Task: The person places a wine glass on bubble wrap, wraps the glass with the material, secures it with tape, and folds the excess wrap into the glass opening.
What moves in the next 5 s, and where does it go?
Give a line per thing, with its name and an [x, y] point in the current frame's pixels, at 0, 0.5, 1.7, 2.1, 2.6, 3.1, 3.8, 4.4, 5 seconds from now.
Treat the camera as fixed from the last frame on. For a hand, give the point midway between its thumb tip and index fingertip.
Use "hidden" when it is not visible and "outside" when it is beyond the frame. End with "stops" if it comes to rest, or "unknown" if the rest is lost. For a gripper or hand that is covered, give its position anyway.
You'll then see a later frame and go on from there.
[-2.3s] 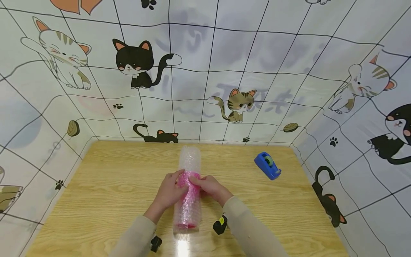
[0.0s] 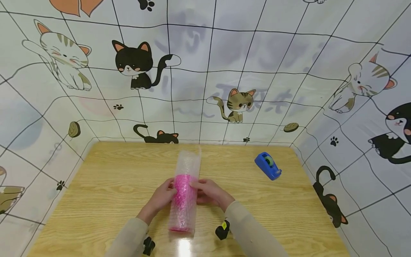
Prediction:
left hand: [178, 185] [184, 181] [185, 183] stops
right hand: [193, 184] [194, 183] [194, 183] [195, 184] [195, 184] [208, 180] [278, 164] [282, 170] [278, 172]

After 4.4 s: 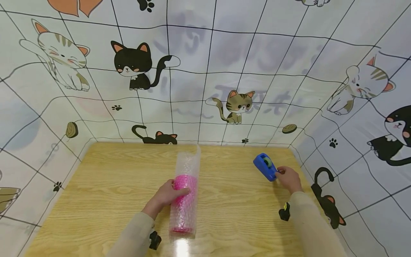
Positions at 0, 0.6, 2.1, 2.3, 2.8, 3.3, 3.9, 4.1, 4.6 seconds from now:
right hand: [280, 171] [276, 174] [274, 175] [273, 177] [274, 175] [274, 175] [274, 178] [275, 179] [275, 183]

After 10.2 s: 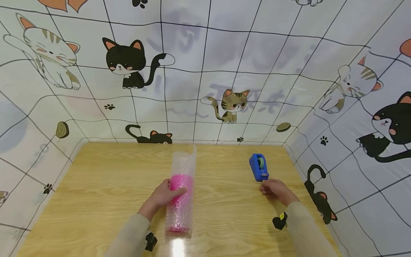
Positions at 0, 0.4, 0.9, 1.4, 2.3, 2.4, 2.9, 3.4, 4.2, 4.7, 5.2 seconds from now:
piece of clear tape: [263, 182] [262, 185] [253, 185] [235, 184] [211, 183] [208, 182] [196, 180] [188, 179] [184, 179] hidden hidden
right hand: [265, 185] [263, 187] [254, 187] [237, 187] [214, 185] [211, 185] [199, 183] [190, 182] stops

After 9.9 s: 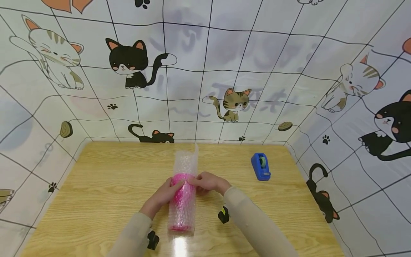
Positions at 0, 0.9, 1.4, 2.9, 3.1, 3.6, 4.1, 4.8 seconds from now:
pink glass in bubble wrap: [184, 192] [190, 175] [193, 166] [199, 167] [198, 167] [198, 167] [196, 169] [194, 172]
left hand: [181, 180] [189, 166] [191, 164] [195, 170] [194, 170] [195, 170] [194, 168] [191, 162]
right hand: [193, 185] [199, 166] [203, 164] [210, 160] [209, 158] [208, 162] [203, 164] [202, 167]

